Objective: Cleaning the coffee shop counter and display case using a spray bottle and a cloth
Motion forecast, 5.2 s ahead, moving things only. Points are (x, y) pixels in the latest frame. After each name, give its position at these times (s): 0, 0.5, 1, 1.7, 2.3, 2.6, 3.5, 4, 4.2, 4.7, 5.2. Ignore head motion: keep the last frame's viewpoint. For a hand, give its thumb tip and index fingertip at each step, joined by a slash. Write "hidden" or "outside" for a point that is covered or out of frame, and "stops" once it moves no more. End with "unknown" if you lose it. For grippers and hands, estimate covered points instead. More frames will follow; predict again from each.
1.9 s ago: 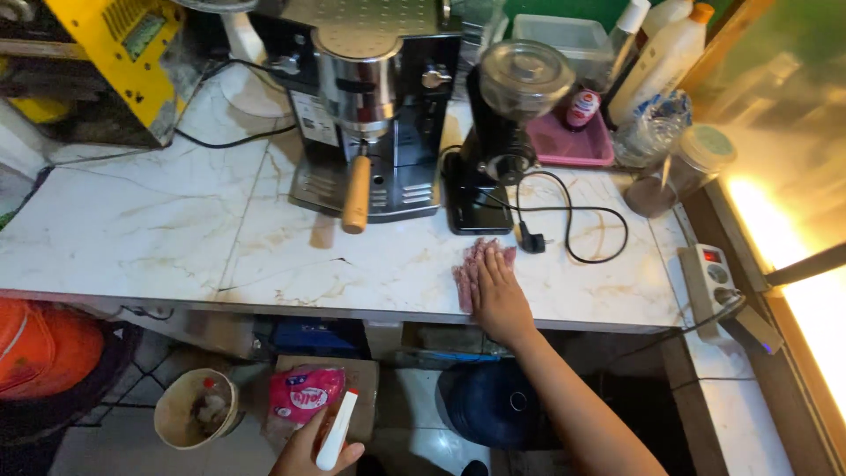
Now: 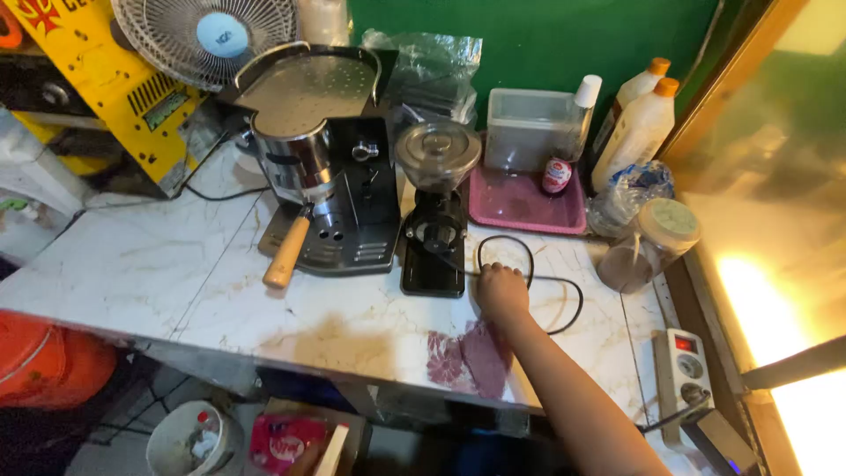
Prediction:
red spray bottle with white trigger head: hidden (329, 432) (337, 433) (318, 433) (315, 450) (314, 461) outside (342, 462) (343, 452) (333, 435) (351, 441)
pink cleaning cloth: (469, 360) (469, 360) (469, 360) (469, 360) (469, 360) (469, 360) (484, 319) (520, 269) (487, 252) (505, 257) (567, 295)
black grinder power cord with plug: (526, 280) (561, 281) (518, 358) (406, 375) (397, 389) (386, 352) stops
right hand: (482, 284)/(487, 277) (544, 300)/(535, 294) (551, 408)/(551, 402) (427, 460)/outside (427, 463)/(440, 435) (498, 452)/(497, 457) (487, 341)/(480, 312) (518, 286)/(519, 259) (475, 264)/(482, 242) (506, 276)/(503, 244) (567, 318)/(568, 285)

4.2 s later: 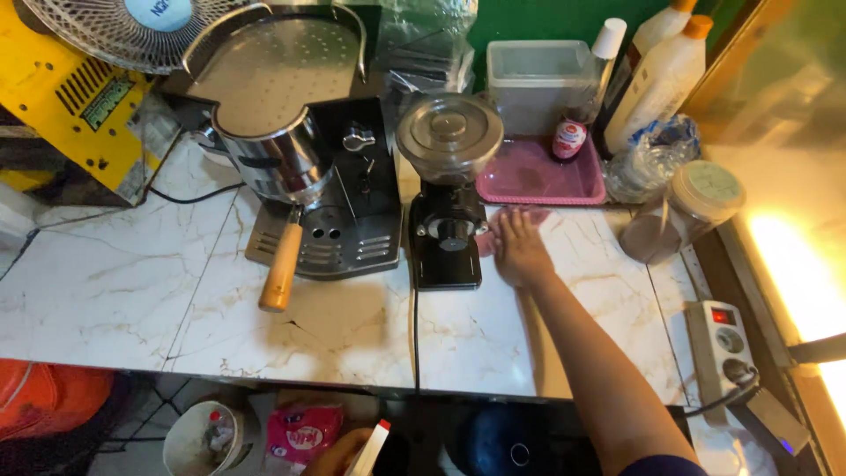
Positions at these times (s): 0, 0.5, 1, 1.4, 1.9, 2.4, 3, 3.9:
red spray bottle with white trigger head: (369, 451) (358, 435) (376, 438) (428, 452) (491, 430) (530, 389) (482, 389) (448, 359)
pink cleaning cloth: (509, 226) (529, 231) (598, 272) (596, 350) (605, 369) (620, 364) (621, 305) (584, 244)
left hand: outside/(387, 438) (365, 445)/(380, 427) (400, 471)/(402, 423) (457, 475)/(454, 429) (529, 401)/(518, 369) (579, 342)/(559, 343) (516, 397)/(516, 353) (473, 385)/(493, 347)
right hand: (495, 239)/(501, 214) (530, 251)/(525, 216) (593, 293)/(596, 259) (588, 363)/(594, 340) (579, 343)/(595, 314) (610, 347)/(630, 329) (635, 293)/(634, 279) (555, 257)/(588, 233)

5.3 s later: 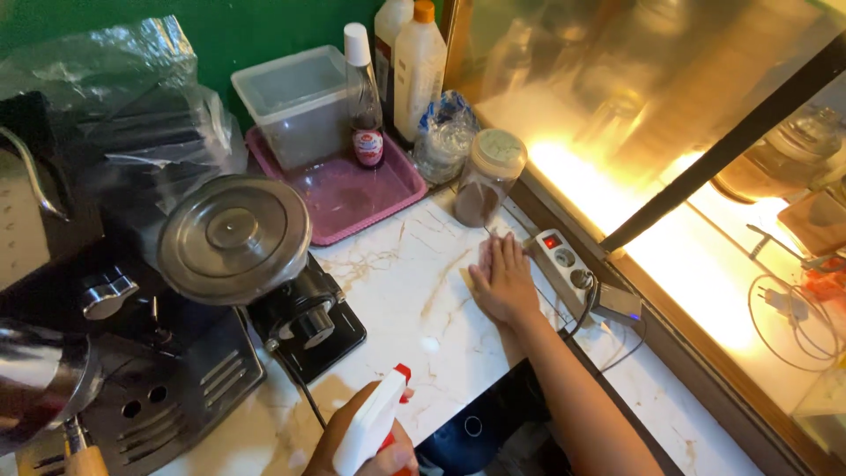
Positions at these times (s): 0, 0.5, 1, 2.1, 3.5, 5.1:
red spray bottle with white trigger head: (374, 427) (388, 440) outside outside (337, 465) hidden
pink cleaning cloth: (492, 258) (500, 267) (480, 264) (401, 251) (470, 300) (588, 454)
left hand: (408, 452)/(412, 394) (425, 457)/(416, 400) outside/(426, 431) outside outside/(381, 437) unknown
right hand: (472, 267)/(496, 237) (481, 277)/(505, 249) (464, 281)/(474, 242) (385, 271)/(389, 235) (464, 324)/(465, 288) (610, 455)/(584, 439)

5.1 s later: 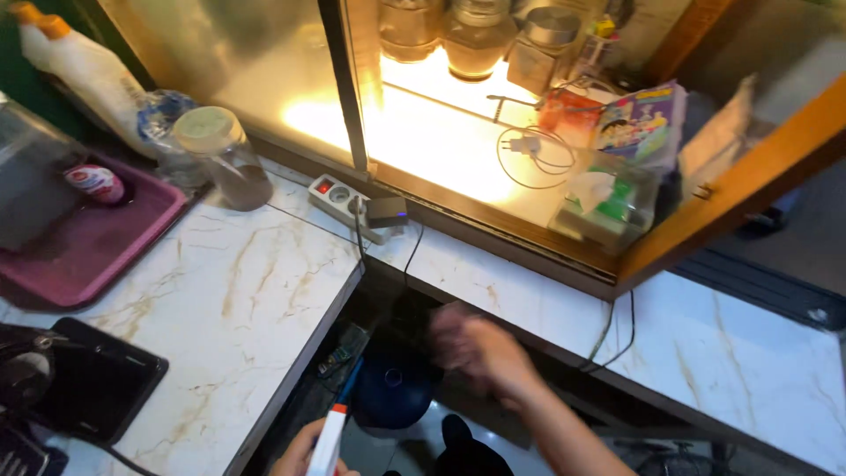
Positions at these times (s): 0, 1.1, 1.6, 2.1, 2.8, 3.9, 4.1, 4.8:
red spray bottle with white trigger head: hidden hidden (341, 427) (339, 428) (348, 437) (412, 382) (457, 401) (568, 424)
pink cleaning cloth: (452, 336) (533, 302) (427, 254) (485, 280) (510, 301) (642, 389) (770, 435) (673, 378)
right hand: (465, 326)/(447, 326) (507, 313)/(520, 288) (418, 277)/(428, 243) (469, 307)/(478, 267) (486, 321)/(504, 285) (674, 389)/(643, 365) (790, 435)/(780, 413) (653, 402)/(662, 355)

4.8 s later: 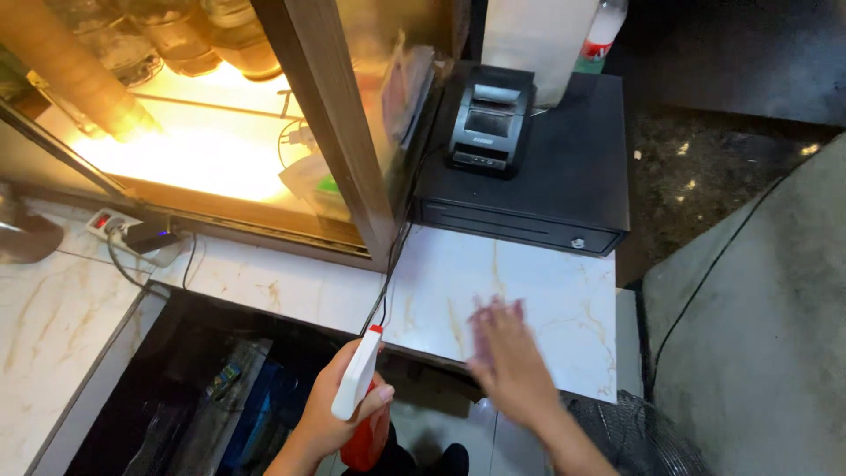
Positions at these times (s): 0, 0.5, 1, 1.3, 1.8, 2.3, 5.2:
red spray bottle with white trigger head: (361, 397) (331, 377) (292, 360) (280, 350) (283, 335) (310, 327) (391, 400)
pink cleaning cloth: (489, 328) (457, 332) (430, 288) (493, 286) (505, 312) (519, 331) (556, 322)
left hand: (392, 389)/(382, 350) (362, 368)/(359, 332) (320, 370)/(332, 333) (308, 361)/(324, 327) (299, 356)/(321, 325) (320, 359)/(345, 328) (418, 421)/(421, 378)
right hand: (469, 355)/(482, 308) (430, 371)/(452, 313) (408, 312)/(427, 276) (461, 299)/(491, 269) (481, 319)/(491, 299) (495, 327)/(521, 306) (529, 337)/(542, 305)

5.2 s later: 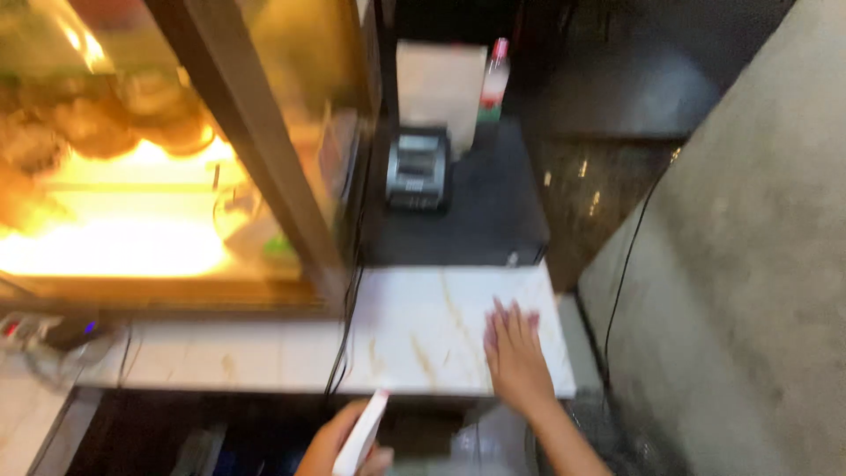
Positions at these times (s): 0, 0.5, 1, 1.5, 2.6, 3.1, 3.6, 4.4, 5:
red spray bottle with white trigger head: (360, 436) (310, 430) (280, 420) (290, 417) (395, 465) (391, 429) (382, 409) (276, 426) (270, 426)
pink cleaning cloth: (506, 325) (474, 329) (493, 337) (481, 308) (494, 297) (515, 320) (499, 337) (415, 335) (519, 346)
left hand: (391, 452)/(387, 406) (340, 442)/(344, 400) (302, 449)/(321, 401) (312, 444)/(327, 401) (430, 448)/(409, 406) (420, 436)/(411, 400) (412, 422)/(409, 384) (298, 445)/(309, 409) (292, 449)/(299, 412)
right hand: (485, 344)/(491, 312) (472, 327)/(479, 302) (476, 344)/(479, 321) (463, 313)/(464, 305) (487, 319)/(481, 289) (507, 342)/(503, 305) (495, 358)/(479, 317) (394, 354)/(414, 305) (507, 354)/(510, 331)

